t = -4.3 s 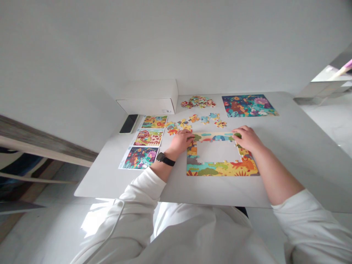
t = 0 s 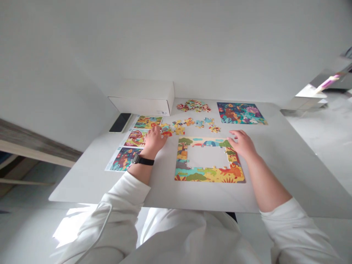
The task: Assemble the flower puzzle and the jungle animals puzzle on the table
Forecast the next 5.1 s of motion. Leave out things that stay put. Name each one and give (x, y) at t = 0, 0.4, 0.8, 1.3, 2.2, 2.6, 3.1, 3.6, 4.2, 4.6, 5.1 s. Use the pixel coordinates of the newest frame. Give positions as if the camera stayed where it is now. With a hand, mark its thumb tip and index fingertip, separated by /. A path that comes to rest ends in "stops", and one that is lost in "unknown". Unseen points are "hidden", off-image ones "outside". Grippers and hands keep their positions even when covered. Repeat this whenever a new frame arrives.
orange lion puzzle piece: (167, 133) (167, 133) (163, 133) (196, 137) (204, 147) (214, 146) (227, 162) (224, 164) (224, 165) (218, 162) (218, 162)
left hand: (166, 135)/(162, 130) (165, 137)/(161, 129) (167, 134)/(160, 129) (193, 138)/(186, 132) (204, 149)/(198, 143) (208, 162)/(206, 154) (213, 181)/(218, 172) (216, 184)/(222, 170) (218, 182)/(220, 169) (217, 181)/(221, 169) (213, 180)/(216, 166)
right hand: (228, 138)/(228, 133) (228, 138)/(227, 134) (228, 138)/(226, 134) (209, 145)/(205, 146) (208, 146)/(208, 142) (216, 145)/(215, 141) (227, 159)/(226, 155) (225, 160)/(224, 157) (226, 161)/(224, 157) (227, 163)/(228, 156) (221, 161)/(224, 156)

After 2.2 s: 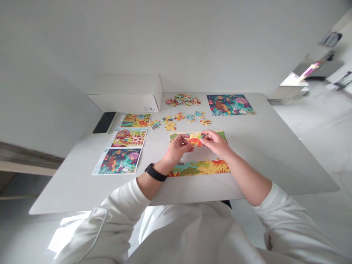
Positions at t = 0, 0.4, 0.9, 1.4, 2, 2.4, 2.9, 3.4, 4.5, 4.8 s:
orange lion puzzle piece: (195, 141) (205, 140) (218, 154) (217, 156) (216, 157) (210, 155) stops
left hand: (196, 144)/(189, 138) (200, 156)/(198, 148) (207, 174)/(211, 165) (210, 176)/(214, 162) (211, 174)/(213, 161) (211, 173)/(213, 161) (207, 173)/(209, 159) (206, 172)/(209, 159) (164, 127)/(163, 123) (167, 130)/(166, 126)
right hand: (199, 140)/(200, 136) (207, 139)/(206, 134) (219, 151)/(218, 147) (218, 152)/(217, 149) (219, 153)/(216, 150) (219, 154)/(220, 148) (214, 153)/(216, 148) (211, 146)/(212, 147) (215, 135)/(212, 135) (214, 135)/(212, 136)

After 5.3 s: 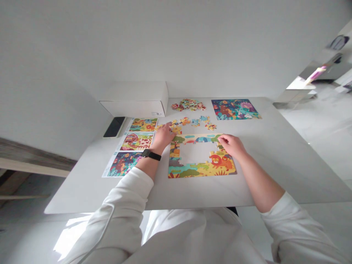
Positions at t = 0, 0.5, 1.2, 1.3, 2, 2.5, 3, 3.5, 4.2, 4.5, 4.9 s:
yellow puzzle piece: (177, 130) (177, 129) (188, 128) (197, 136) (203, 148) (206, 147) (205, 151) (206, 158) stops
left hand: (175, 133)/(172, 125) (174, 133)/(172, 130) (185, 133)/(182, 132) (193, 139)/(189, 138) (196, 151)/(196, 145) (196, 147)/(195, 143) (198, 157)/(202, 147) (201, 162)/(204, 157) (201, 162)/(203, 159) (200, 162)/(203, 159) (203, 164)/(206, 162)
right hand: (219, 140)/(217, 141) (219, 140)/(217, 141) (221, 136)/(218, 136) (218, 135)/(216, 132) (207, 143)/(208, 145) (209, 142)/(211, 144) (207, 145)/(209, 146) (207, 152)/(208, 150) stops

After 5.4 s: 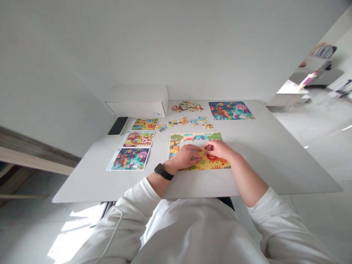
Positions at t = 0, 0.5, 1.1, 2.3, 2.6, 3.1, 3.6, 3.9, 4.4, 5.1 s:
gray, teal and yellow puzzle piece: (162, 128) (162, 128) (162, 127) (191, 136) (192, 140) (190, 142) (188, 144) (187, 146) (184, 153) (185, 154)
left hand: (199, 160)/(202, 160) (199, 153)/(203, 149) (161, 130)/(154, 124) (185, 140)/(186, 129) (187, 146)/(188, 135) (187, 147)/(188, 138) (184, 149)/(184, 140) (182, 153)/(182, 144) (181, 155)/(180, 149) (181, 157)/(180, 150)
right hand: (206, 153)/(205, 150) (205, 151)/(205, 150) (206, 148)/(205, 148) (197, 135)/(196, 135) (194, 139)/(196, 140) (194, 142)/(196, 142) (194, 144)/(193, 136) (191, 148)/(189, 142) (188, 153)/(187, 149) (190, 154)/(187, 149)

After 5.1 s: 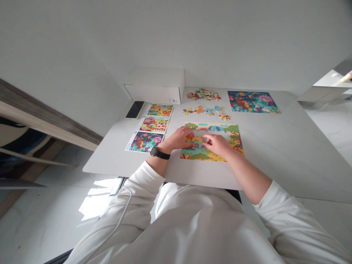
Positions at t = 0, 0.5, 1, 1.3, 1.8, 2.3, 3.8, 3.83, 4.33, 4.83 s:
yellow puzzle piece with dark blue patch: (189, 111) (189, 111) (189, 111) (189, 111) (189, 111) (189, 111) (198, 115) (200, 114) (209, 128) (206, 132)
left hand: (194, 146)/(193, 139) (194, 146)/(194, 140) (194, 146)/(193, 140) (196, 146)/(193, 140) (194, 141)/(193, 140) (188, 131)/(190, 128) (196, 118)/(192, 118) (197, 119)/(193, 120) (207, 132)/(203, 132) (207, 137)/(202, 133)
right hand: (203, 144)/(200, 139) (203, 145)/(199, 141) (204, 144)/(200, 143) (209, 137)/(205, 138) (225, 125)/(221, 126) (222, 139)/(220, 139) (227, 126)/(224, 126) (227, 125)/(224, 125) (210, 131)/(212, 132) unknown

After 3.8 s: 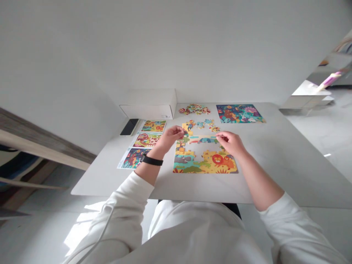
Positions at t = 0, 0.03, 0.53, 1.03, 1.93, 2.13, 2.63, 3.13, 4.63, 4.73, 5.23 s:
yellow puzzle piece with dark blue patch: (187, 129) (189, 129) (198, 141) (197, 144) (196, 147) (197, 149) (198, 152) (198, 153) stops
left hand: (185, 132)/(183, 132) (187, 133)/(184, 133) (196, 145)/(194, 144) (198, 149)/(194, 146) (198, 152)/(197, 146) (198, 154)/(197, 147) (196, 157)/(196, 150) (196, 158)/(197, 151) (196, 158)/(196, 155) (196, 158)/(196, 156) (188, 140)/(188, 143)
right hand: (216, 138)/(214, 137) (216, 137)/(214, 136) (200, 143)/(202, 144) unknown

